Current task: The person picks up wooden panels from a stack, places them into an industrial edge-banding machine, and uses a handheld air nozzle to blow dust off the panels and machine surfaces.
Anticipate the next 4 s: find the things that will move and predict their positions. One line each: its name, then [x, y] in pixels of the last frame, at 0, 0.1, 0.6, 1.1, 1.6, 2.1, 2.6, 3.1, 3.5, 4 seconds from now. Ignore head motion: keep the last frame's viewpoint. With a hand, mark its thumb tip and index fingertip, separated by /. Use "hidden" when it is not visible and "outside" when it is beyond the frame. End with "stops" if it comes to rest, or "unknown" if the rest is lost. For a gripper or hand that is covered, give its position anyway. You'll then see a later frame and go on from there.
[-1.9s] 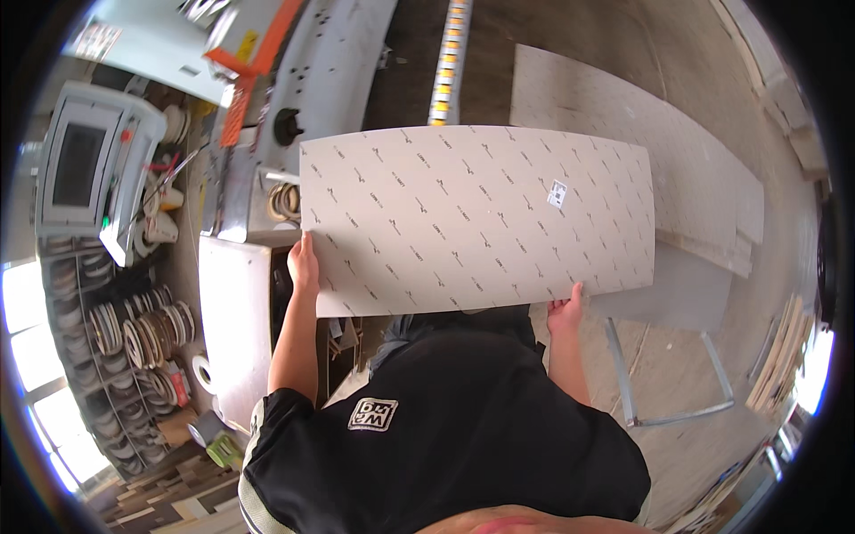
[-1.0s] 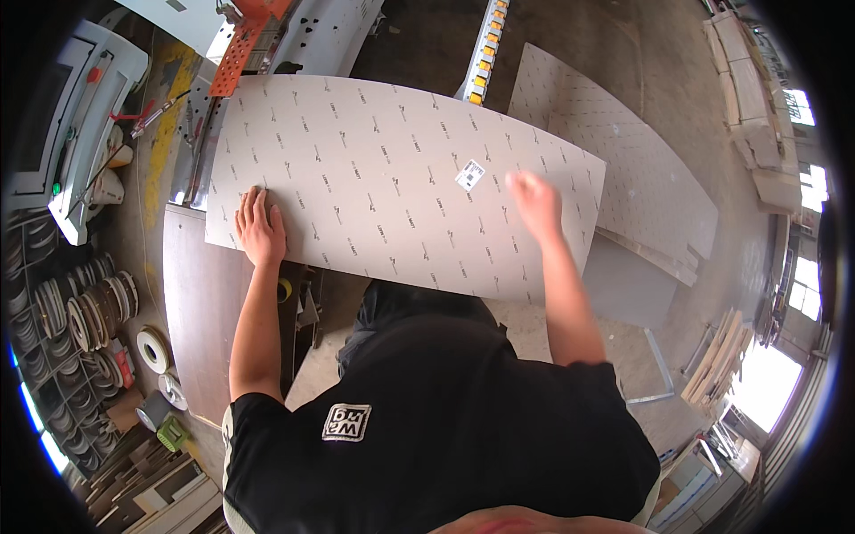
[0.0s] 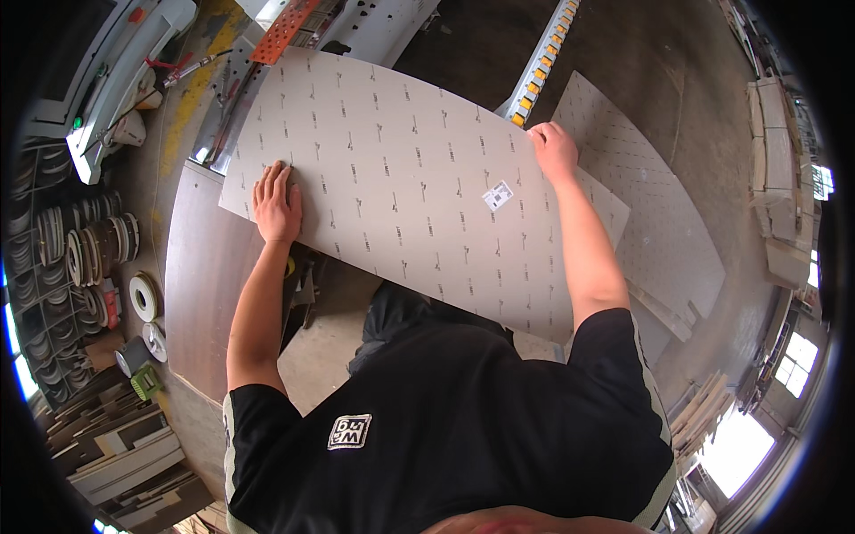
wide beige printed panel: [425, 187] [425, 189] [405, 187] [437, 183] [436, 181] [432, 175] [452, 191] [450, 196] [445, 192] [438, 192]
metal air nozzle with hose: [184, 72] [184, 72] [184, 72] [177, 76] [74, 200] [199, 229] [496, 398] [367, 377] [311, 367] [433, 454]
left hand: [294, 187]/[287, 168] [295, 187]/[289, 167] [298, 177]/[292, 158] [198, 72]/[195, 73] [91, 177]/[89, 170] [213, 223]/[202, 218] [440, 320]/[432, 304] [335, 320]/[324, 314] [296, 323]/[286, 318] [385, 399]/[377, 384]
right hand: [533, 134]/[534, 132] [550, 134]/[551, 131] [648, 270]/[643, 274] [593, 317]/[582, 312] [586, 311]/[579, 309] [580, 310]/[577, 306] [579, 311]/[563, 306] [576, 309]/[561, 305] [574, 303]/[563, 300] [571, 301]/[560, 300]

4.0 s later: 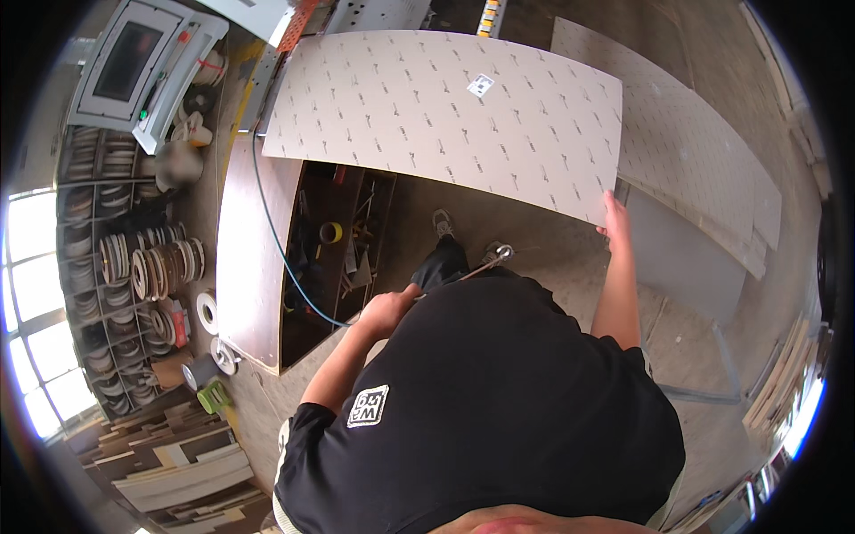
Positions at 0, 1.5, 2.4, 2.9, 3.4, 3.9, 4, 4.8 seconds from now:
wide beige printed panel: [448, 113] [450, 116] [448, 119] [452, 112] [448, 116] [432, 108] [432, 105] [468, 82]
metal air nozzle with hose: [430, 290] [381, 153] [274, 238] [393, 200] [341, 190] [356, 173] [354, 172] [422, 183]
left hand: [417, 308]/[410, 294] [378, 171]/[365, 172] [285, 237]/[284, 245] [398, 210]/[394, 210] [359, 196]/[360, 200] [371, 168]/[369, 161] [369, 168]/[368, 159] [428, 189]/[413, 176]
right hand: [608, 192]/[600, 200] [610, 196]/[607, 205] [613, 191]/[606, 200] [616, 191]/[606, 205] [612, 201]/[604, 210] [592, 205]/[597, 208] [588, 208]/[596, 207] [599, 172]/[590, 177]

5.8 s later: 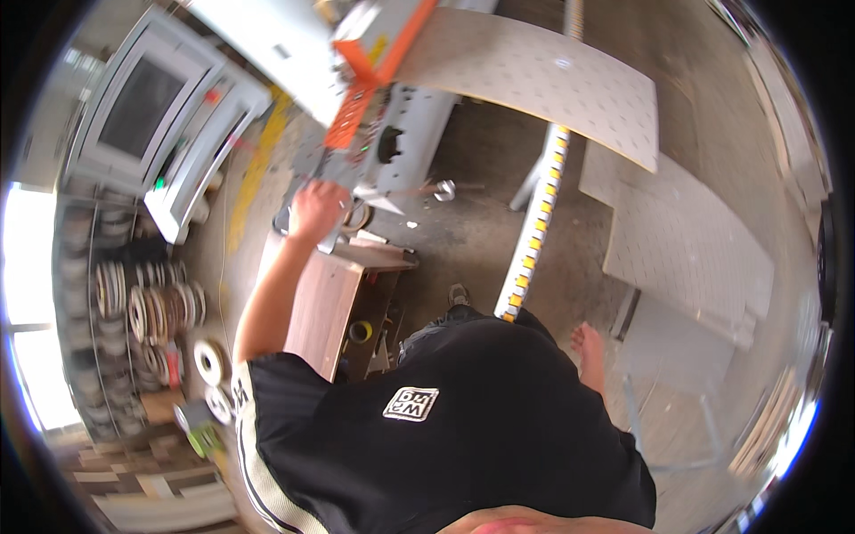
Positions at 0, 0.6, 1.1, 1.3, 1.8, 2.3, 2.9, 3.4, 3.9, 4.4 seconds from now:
metal air nozzle with hose: [358, 198] [160, 185] [190, 163] [214, 167] [235, 157] hidden hidden hidden hidden hidden
long wide beige printed panel: [679, 254] [679, 254] [679, 254] [679, 254] [679, 254] [679, 254] [679, 254] [683, 257] [691, 236] [626, 251]
left hand: [343, 205]/[345, 198] [174, 183]/[169, 192] [209, 163]/[204, 173] [235, 168]/[229, 172] [265, 150]/[262, 158] [463, 162]/[465, 158] [586, 251]/[583, 257] [598, 249]/[593, 254] [559, 207]/[554, 213] [484, 215]/[484, 227]
right hand: [585, 323]/[580, 328] [575, 351]/[583, 351] [579, 327]/[577, 331] [575, 327]/[574, 330] [584, 362]/[587, 362] [602, 342]/[599, 349] [597, 395]/[588, 400] [595, 397]/[587, 402] [665, 329]/[656, 330] [673, 321]/[664, 316]

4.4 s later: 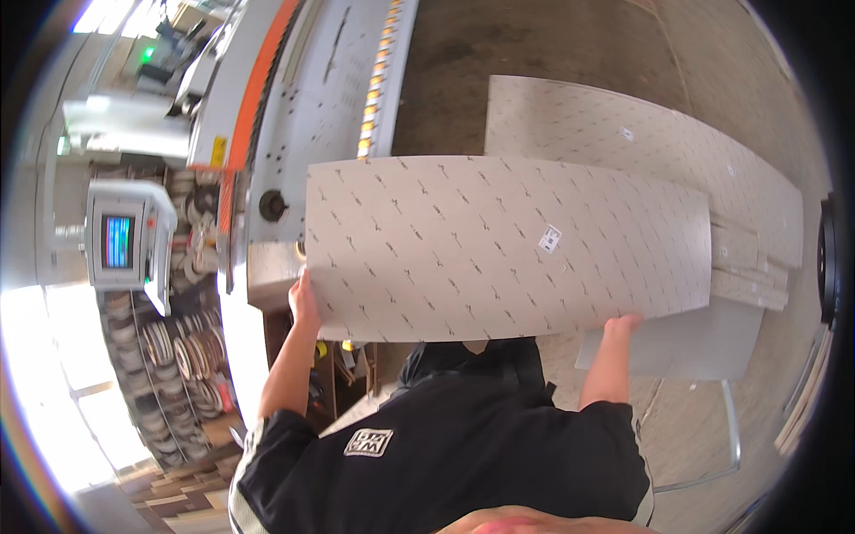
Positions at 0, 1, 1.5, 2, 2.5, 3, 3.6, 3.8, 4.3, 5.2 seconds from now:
long wide beige printed panel: [521, 247] [365, 359] [403, 313] [446, 280] [544, 271] [630, 233] stops
narrow beige printed panel: hidden hidden hidden hidden [696, 381] [696, 381] [696, 381] [684, 358] [684, 387] [496, 464]
left hand: [308, 270]/[320, 274] [325, 302]/[308, 285] [317, 294]/[302, 278] [318, 285]/[302, 270] [399, 326]/[394, 311] [594, 423]/[600, 412] [614, 315]/[613, 312] [630, 295]/[627, 288] [630, 325]/[626, 321] [429, 387]/[455, 382]
right hand: [642, 309]/[634, 299] [588, 392]/[571, 389] [578, 385]/[565, 386] [578, 374]/[571, 368] [561, 402]/[557, 396] [610, 406]/[578, 404] [598, 429]/[594, 425] [572, 441]/[568, 438] [576, 433]/[572, 430] [631, 380]/[622, 370]

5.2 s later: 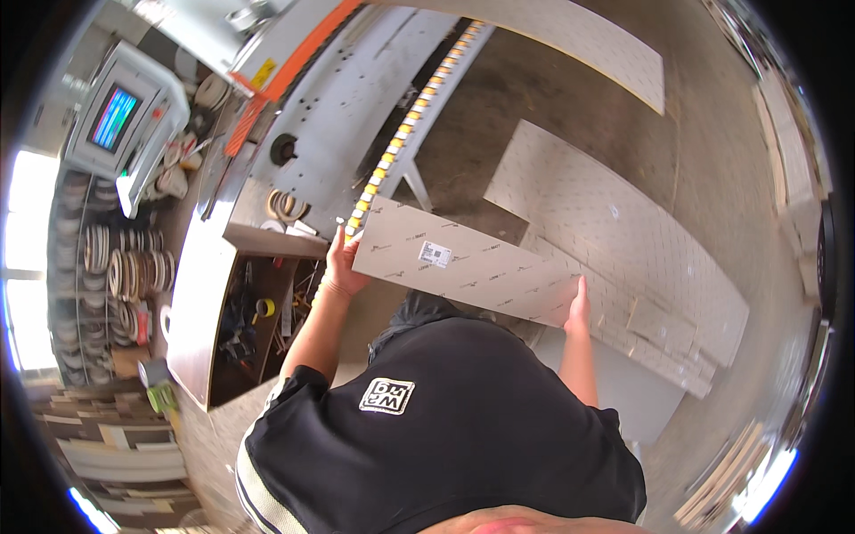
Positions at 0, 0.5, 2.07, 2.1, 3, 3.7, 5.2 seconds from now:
narrow beige printed panel: [465, 264] [325, 195] [293, 97] [298, 94] [474, 95] hidden hidden
narrow beige printed panel: [661, 326] [661, 326] [661, 326] [661, 326] [661, 326] [661, 326] [545, 305]
left hand: [340, 228]/[376, 229] [315, 210]/[319, 208] [312, 134]/[296, 138] [314, 132]/[299, 135] [524, 315]/[528, 304] [584, 318]/[581, 320] [488, 270]/[496, 259]
right hand: [583, 275]/[565, 280] [465, 242]/[471, 245] [397, 149]/[395, 154] [398, 150]/[396, 153] [566, 345]/[547, 333] [455, 429]/[447, 427] [642, 372]/[627, 364]

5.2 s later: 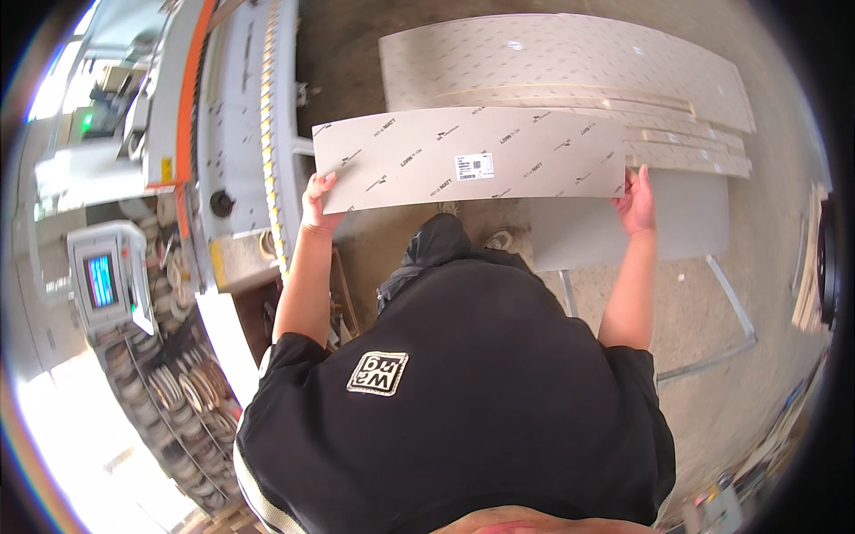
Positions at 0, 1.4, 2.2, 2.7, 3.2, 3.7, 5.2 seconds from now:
narrow beige printed panel: [470, 158] [273, 201] [266, 172] [238, 96] stops
left hand: [332, 180]/[345, 163] [245, 218]/[243, 225] [235, 191]/[230, 203] [239, 166]/[234, 169] [341, 136]/[351, 141] [433, 119]/[435, 124] [432, 66]/[438, 65]
right hand: [645, 168]/[619, 168] [300, 199]/[322, 196] [275, 165]/[284, 166] [322, 168]/[328, 169] [500, 251]/[493, 264] [499, 241]/[485, 255] [511, 228]/[521, 237]

